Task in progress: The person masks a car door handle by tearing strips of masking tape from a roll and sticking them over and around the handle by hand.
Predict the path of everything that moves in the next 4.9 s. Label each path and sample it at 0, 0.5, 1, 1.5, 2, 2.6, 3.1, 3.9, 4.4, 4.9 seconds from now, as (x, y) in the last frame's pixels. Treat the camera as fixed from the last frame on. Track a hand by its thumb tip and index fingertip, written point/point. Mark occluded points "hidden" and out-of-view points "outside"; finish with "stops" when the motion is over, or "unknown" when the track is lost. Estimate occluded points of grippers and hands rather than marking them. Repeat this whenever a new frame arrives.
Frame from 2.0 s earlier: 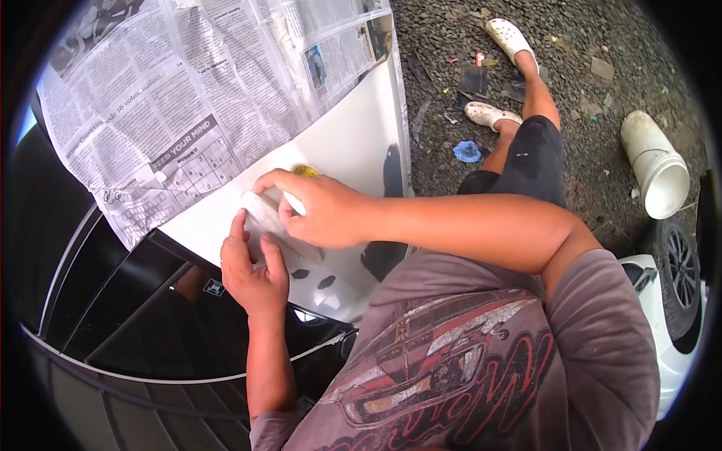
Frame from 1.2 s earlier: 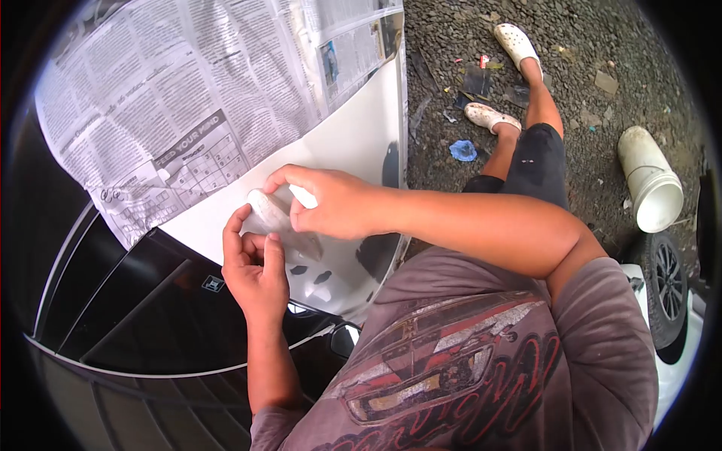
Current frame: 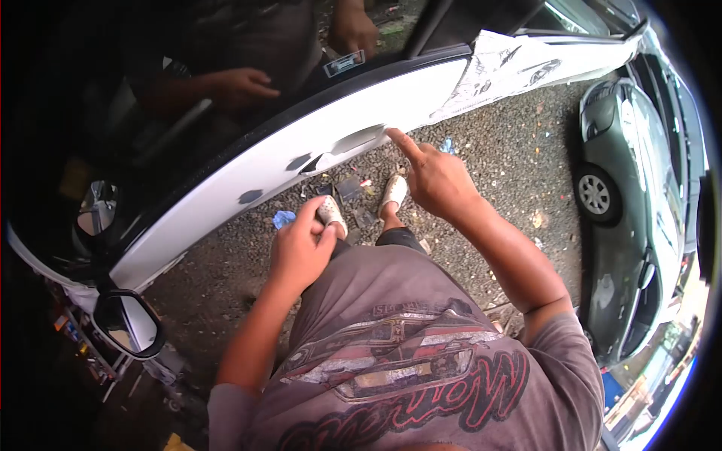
masking tape roll with yellow core: (441, 160) (432, 177) (433, 180) (396, 157) (389, 160) (362, 203) (406, 200) (387, 201) (357, 221) (323, 201)
strip of masking tape: hidden hidden hidden hidden hidden hidden hidden hidden (321, 215) (305, 205)
left hand: (332, 229)/(324, 200) (396, 172)/(373, 132) (378, 165)/(362, 139) (359, 207)/(354, 188) (330, 219)/(323, 199) (342, 221)/(338, 193) (345, 192)/(330, 155) (367, 217)/(363, 207) (303, 214)/(307, 217) (291, 209)/(296, 206)
right hand: (418, 166)/(394, 129) (436, 184)/(421, 143) (439, 186)/(423, 142) (402, 159)/(378, 129) (390, 159)/(368, 129) (376, 218)/(358, 178) (415, 215)/(399, 176) (385, 229)/(374, 190) (351, 234)/(343, 207) (339, 206)/(316, 199)

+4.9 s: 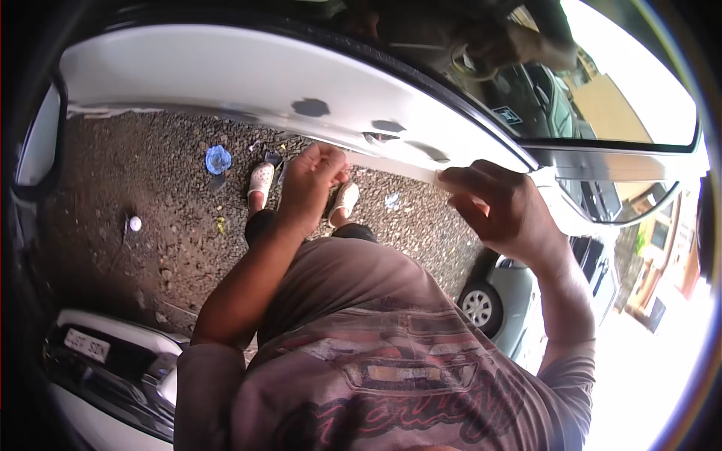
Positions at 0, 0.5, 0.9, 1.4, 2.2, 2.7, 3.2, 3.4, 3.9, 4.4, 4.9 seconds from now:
masking tape roll with yellow core: (449, 184) (462, 200) (470, 209) (478, 219) (461, 232) (362, 242) (246, 166) (248, 143) (257, 137) (255, 127) (256, 122)
strip of masking tape: (389, 167) (397, 189) (404, 170) (425, 190) (469, 222) (445, 216) (348, 152) (355, 144) (357, 140) (352, 134) (353, 134)
left hand: (341, 156)/(344, 156) (314, 176)/(315, 174) (336, 145)/(337, 145) (361, 158)/(354, 153) (485, 199)/(501, 202) (533, 207)/(540, 210) (420, 159)/(423, 157) (419, 159)/(422, 154) (431, 162)/(426, 151) (438, 158)/(433, 154) (438, 155)/(438, 157)
right hand: (457, 198)/(447, 177) (488, 215)/(474, 204) (485, 196)/(474, 185) (478, 234)/(475, 205) (463, 247)/(462, 220) (363, 237)/(354, 241) (266, 156)/(258, 151) (272, 139)/(261, 134) (279, 134)/(267, 132) (276, 128)/(265, 126) (276, 124)/(266, 122)

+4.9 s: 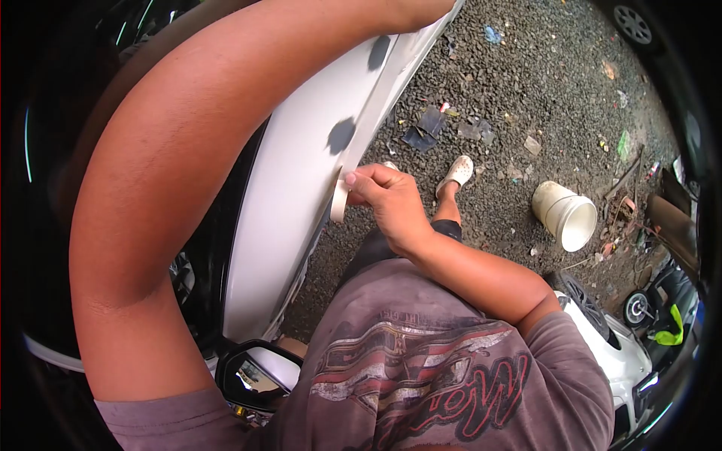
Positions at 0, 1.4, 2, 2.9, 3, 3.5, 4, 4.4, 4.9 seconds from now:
masking tape roll with yellow core: (340, 197) hidden hidden (346, 187) (350, 185) (358, 187) stops
strip of masking tape: (377, 101) (408, 53) (427, 50) (427, 30) stops
left hand: (422, 1)/outside (430, 95)/(394, 45) (423, 108)/(394, 43) (416, 131)/(387, 61) (418, 130)/(387, 61) (422, 124)/(385, 60) (420, 122)/(385, 62) (415, 119)/(387, 65) (418, 129)/(387, 62)
right hand: (348, 177)/(344, 184) (365, 172)/(353, 178) (366, 192)/(361, 197) (371, 173)/(374, 147) (371, 173)/(374, 147) (376, 180)/(380, 150) (384, 184)/(389, 150) (382, 192)/(387, 158) (380, 191)/(384, 156)

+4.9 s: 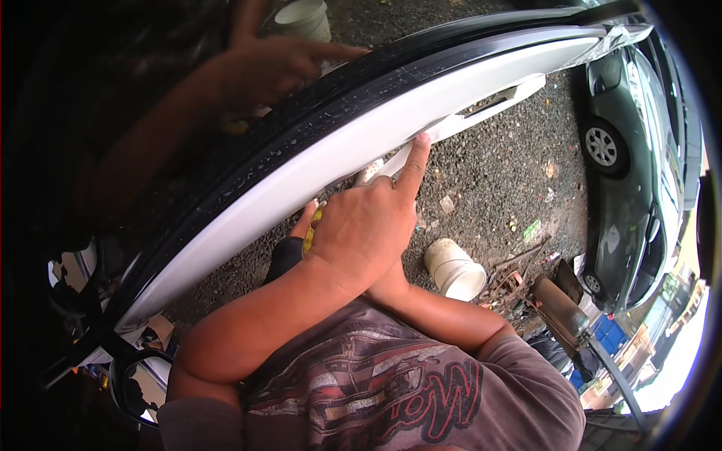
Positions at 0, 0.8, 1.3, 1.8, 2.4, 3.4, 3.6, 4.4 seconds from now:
masking tape roll with yellow core: (312, 229) (315, 216) (321, 212) (326, 205) (336, 202) (357, 182) (360, 177) hidden
left hand: (404, 212)/(416, 136) (398, 207)/(414, 141) (404, 211)/(412, 141) (402, 211)/(405, 144) (412, 214)/(403, 143) (408, 211)/(403, 147) (409, 211)/(400, 148) (376, 209)/(413, 192)
right hand: (334, 246)/(348, 210) (337, 228)/(345, 203) (334, 224)/(341, 200) (332, 222)/(336, 199) (357, 209)/(354, 190) (373, 193)/(366, 182) (377, 191)/(371, 185) (388, 164)/(386, 163)

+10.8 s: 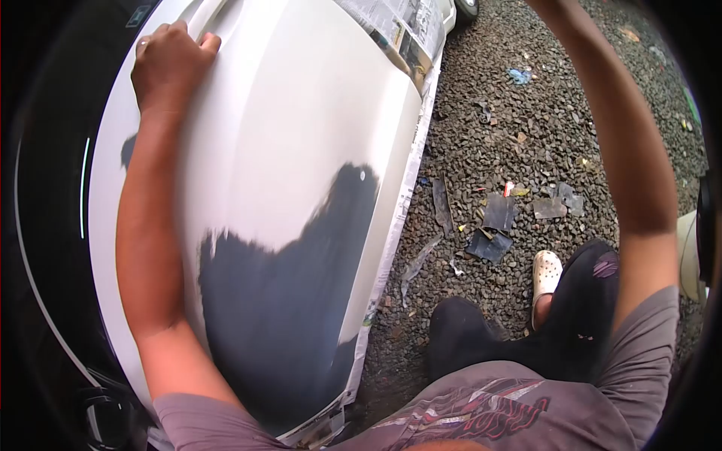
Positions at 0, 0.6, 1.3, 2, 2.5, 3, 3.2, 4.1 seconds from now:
masking tape roll with yellow core: hidden hidden hidden (555, 50) (542, 47) (525, 39) (522, 37) (442, 109)
left hand: (201, 37)/(179, 38) (182, 68)/(172, 46) (190, 46)/(167, 52) (174, 93)/(161, 83) (173, 80)/(168, 73) (179, 69)/(168, 66) (179, 67)/(168, 61) (403, 122)/(372, 77)
right hand: outside outside/(549, 4) outside outside/(539, 1) outside/(528, 1) outside/(518, 2) outside/(514, 5) (414, 106)/(420, 95)

